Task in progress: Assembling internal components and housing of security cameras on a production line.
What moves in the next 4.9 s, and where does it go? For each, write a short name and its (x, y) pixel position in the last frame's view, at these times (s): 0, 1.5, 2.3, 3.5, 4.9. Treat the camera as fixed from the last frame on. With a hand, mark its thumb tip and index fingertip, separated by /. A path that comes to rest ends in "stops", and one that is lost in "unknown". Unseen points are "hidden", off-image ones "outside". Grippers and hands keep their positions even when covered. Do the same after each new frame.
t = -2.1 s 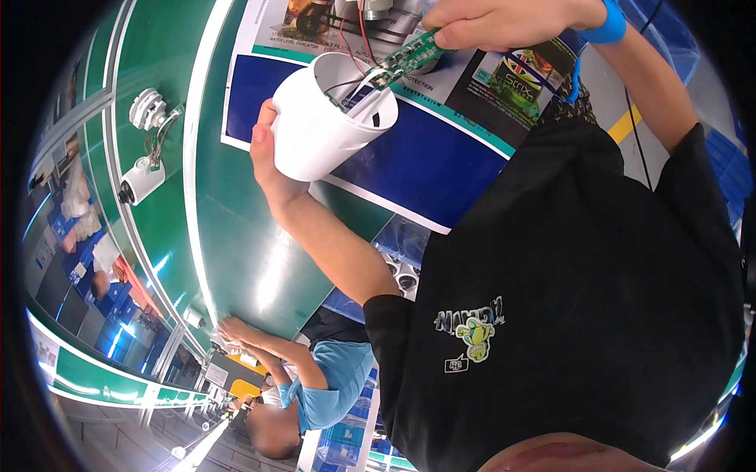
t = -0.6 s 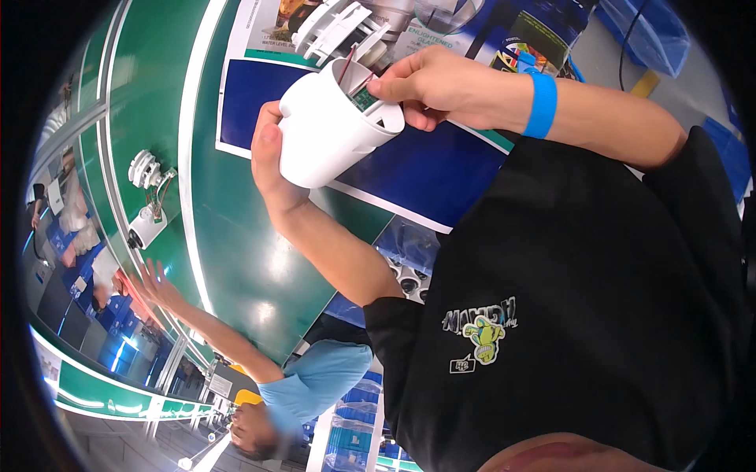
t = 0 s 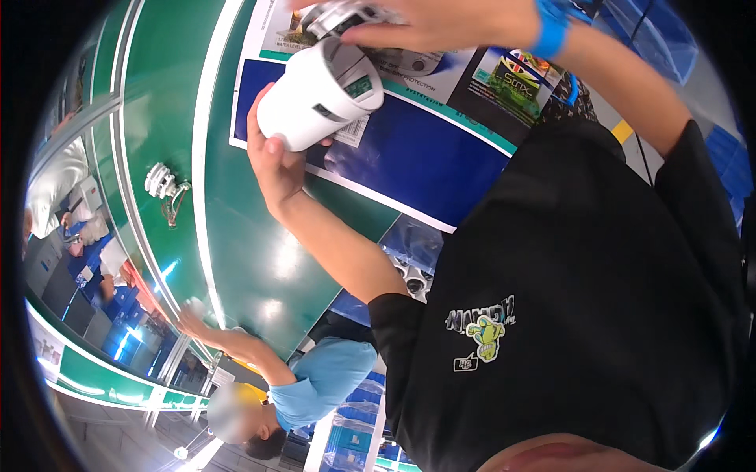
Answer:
white cylindrical housing: (317, 97) (293, 111) (295, 117) (302, 121) (305, 128)
white inner motor assembly: (345, 18) (383, 121) (358, 107) (341, 108) (339, 140)
left hand: (276, 143)/(271, 95) (227, 139)/(265, 107) (228, 134)/(274, 97) (239, 130)/(303, 87) (233, 149)/(283, 95)
right hand: (364, 48)/(328, 23) (342, 71)/(313, 35) (398, 108)/(362, 135) (387, 149)/(305, 54) (384, 171)/(313, 94)

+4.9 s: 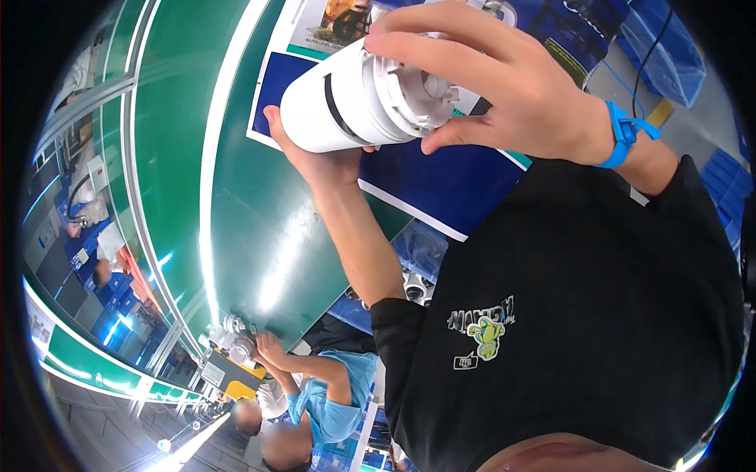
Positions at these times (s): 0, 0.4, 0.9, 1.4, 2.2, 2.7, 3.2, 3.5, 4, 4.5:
white cylindrical housing: (334, 104) (331, 128) (345, 134) (305, 116) (309, 130) (300, 139) (296, 143) (304, 130) (298, 136) (281, 75)
white inner motor assembly: (411, 90) (420, 156) (406, 156) (273, 122) (265, 150) (254, 153) (251, 154) (267, 141) hidden hidden
left hand: (256, 117)/(315, 69) (255, 133)/(317, 75) (290, 105)/(326, 74) (285, 165)/(227, 123) (306, 140)/(244, 102) (248, 145)/(231, 116) (240, 144)/(228, 119) (322, 128)/(242, 93) (231, 103)/(263, 87) (279, 86)/(211, 69)
right hand: (437, 140)/(391, 40) (456, 201)/(350, 67) (426, 194)/(334, 90) (338, 169)/(248, 60) (351, 141)/(288, 101) (347, 148)/(286, 108) (349, 149)/(288, 107) (349, 148)/(290, 105) (347, 143)/(287, 102) (338, 84)/(302, 113)

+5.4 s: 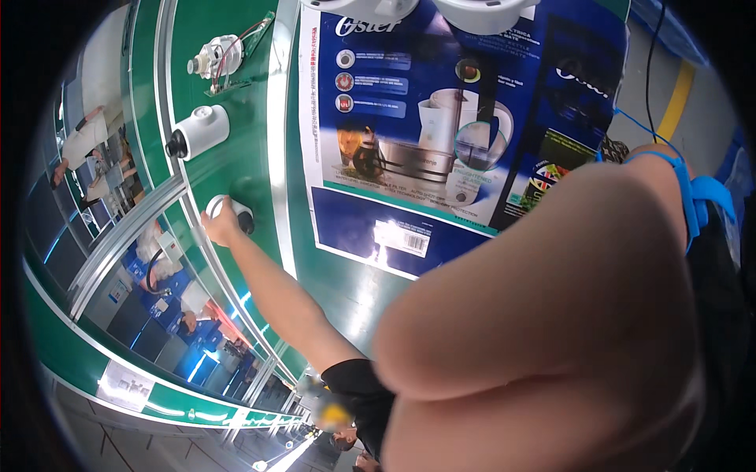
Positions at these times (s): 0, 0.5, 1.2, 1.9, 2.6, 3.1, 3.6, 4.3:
white cylindrical housing: (233, 216) (215, 234) (279, 383) stops
white cylindrical housing: (201, 131) (201, 131) (178, 249) (431, 107) (407, 171) (431, 179) (403, 182) (331, 193)
white inner motor assembly: (217, 58) (217, 58) (217, 58) (217, 58) (235, 157) (392, 122) stops
left hand: (224, 202)/(201, 218) (210, 214)/(194, 230) (216, 176)/(181, 194) (301, 177)/(283, 183) (246, 141)/(221, 137) (340, 162)/(283, 144) (404, 267)/(349, 207) (365, 241)/(293, 231)
right hand: (247, 421)/(220, 388) (251, 408)/(234, 364) (450, 165)/(432, 159) (425, 151)/(398, 86) (417, 201)/(383, 123) (441, 242)/(372, 171) (462, 248)/(389, 204) (335, 147)/(323, 154)

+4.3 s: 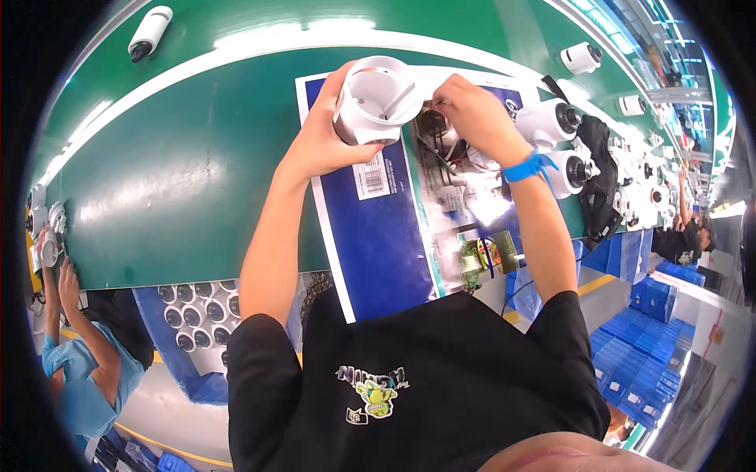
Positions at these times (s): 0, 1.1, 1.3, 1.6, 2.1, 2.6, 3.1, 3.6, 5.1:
white cylindrical housing: (376, 101) (387, 109) (399, 113) (405, 120) (407, 125) (408, 126) (414, 134) (419, 142) (389, 116)
narrow green circuit board: hidden (503, 115) (486, 122) (473, 119) (465, 126) (460, 126) (446, 125) (443, 133) hidden
green circuit board: hidden (514, 207) (502, 209) (489, 210) (463, 218) (455, 212) (466, 205) (469, 176) (366, 126)
left hand: (378, 146)/(364, 67) (385, 142)/(383, 71) (394, 144)/(390, 78) (401, 150)/(404, 88) (401, 152)/(415, 97) (396, 150)/(415, 98) (401, 157)/(425, 108) (402, 166)/(429, 117) (412, 166)/(394, 83)
right hand: (445, 108)/(439, 98) (546, 124)/(526, 104) (531, 118)/(507, 103) (500, 121)/(485, 118) (487, 138)/(482, 126) (483, 132)/(479, 130) (448, 126)/(454, 104) (449, 137)/(445, 114) (454, 137)/(463, 134)

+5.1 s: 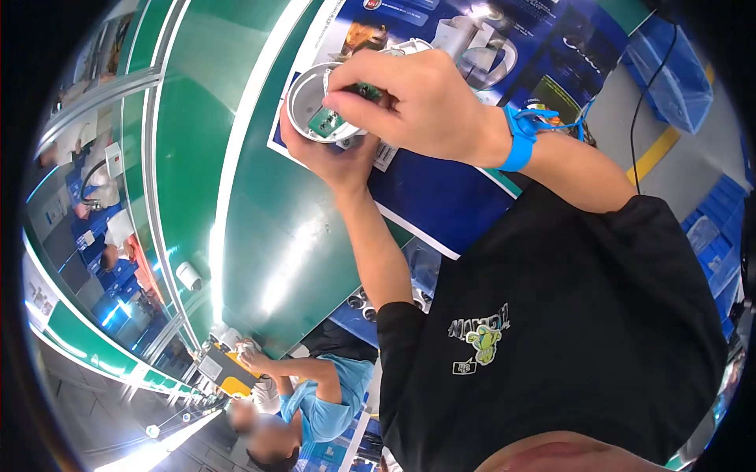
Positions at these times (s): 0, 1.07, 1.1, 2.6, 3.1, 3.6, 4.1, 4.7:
white cylindrical housing: (327, 106) (344, 99) (348, 95) (370, 90) (376, 89) (373, 86) (368, 86) (375, 88)
white inner motor assembly: (408, 53) (408, 53) (408, 53) (408, 53) (408, 53) (408, 53) (408, 53) (421, 65)
left hand: (389, 111)/(291, 96) (367, 109)/(300, 98) (364, 109)/(300, 99) (397, 107)/(347, 75) (402, 110)/(357, 75) (398, 107)/(358, 72) (388, 109)/(339, 78) (396, 108)/(334, 78)
right hand: (337, 101)/(340, 88) (359, 138)/(357, 123) (358, 139)/(354, 122) (394, 107)/(322, 77) (399, 106)/(313, 87) (386, 95)/(311, 79) (474, 133)/(436, 41) (423, 85)/(419, 51)

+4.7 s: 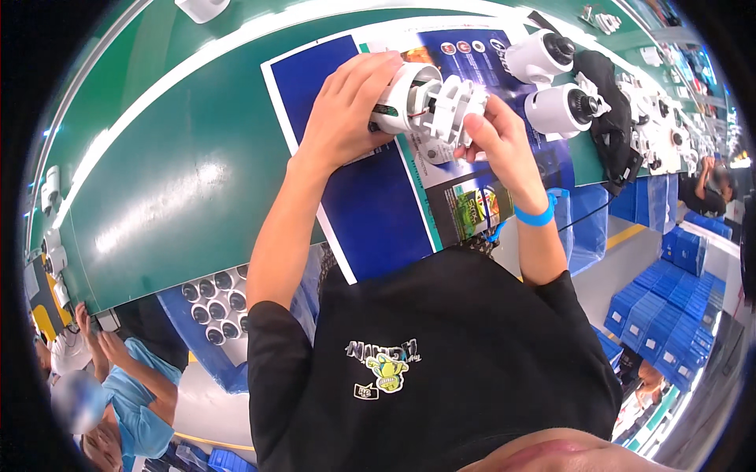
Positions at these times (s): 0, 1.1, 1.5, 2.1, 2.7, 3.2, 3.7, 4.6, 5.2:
white cylindrical housing: (402, 98) (392, 98) (372, 96) (343, 108) (356, 107) (361, 118) (376, 90) (367, 102) (351, 117)
white inner motor assembly: (455, 111) (414, 88) (377, 74) (339, 99) (343, 97) (354, 110) (374, 85) (350, 99) (341, 125)
left hand: (388, 125)/(399, 64) (410, 132)/(382, 56) (378, 151)/(334, 44) (374, 131)/(354, 57) (372, 139)/(352, 59) (390, 160)/(365, 68) (400, 91)/(381, 58) (391, 133)/(336, 23) (374, 182)/(304, 72)
right hand: (453, 124)/(457, 102) (408, 162)/(435, 50) (355, 146)/(375, 56) (315, 143)/(359, 69) (318, 145)/(363, 70) (325, 147)/(360, 79) (338, 122)/(366, 70) (347, 135)/(386, 60) (344, 132)/(364, 76)

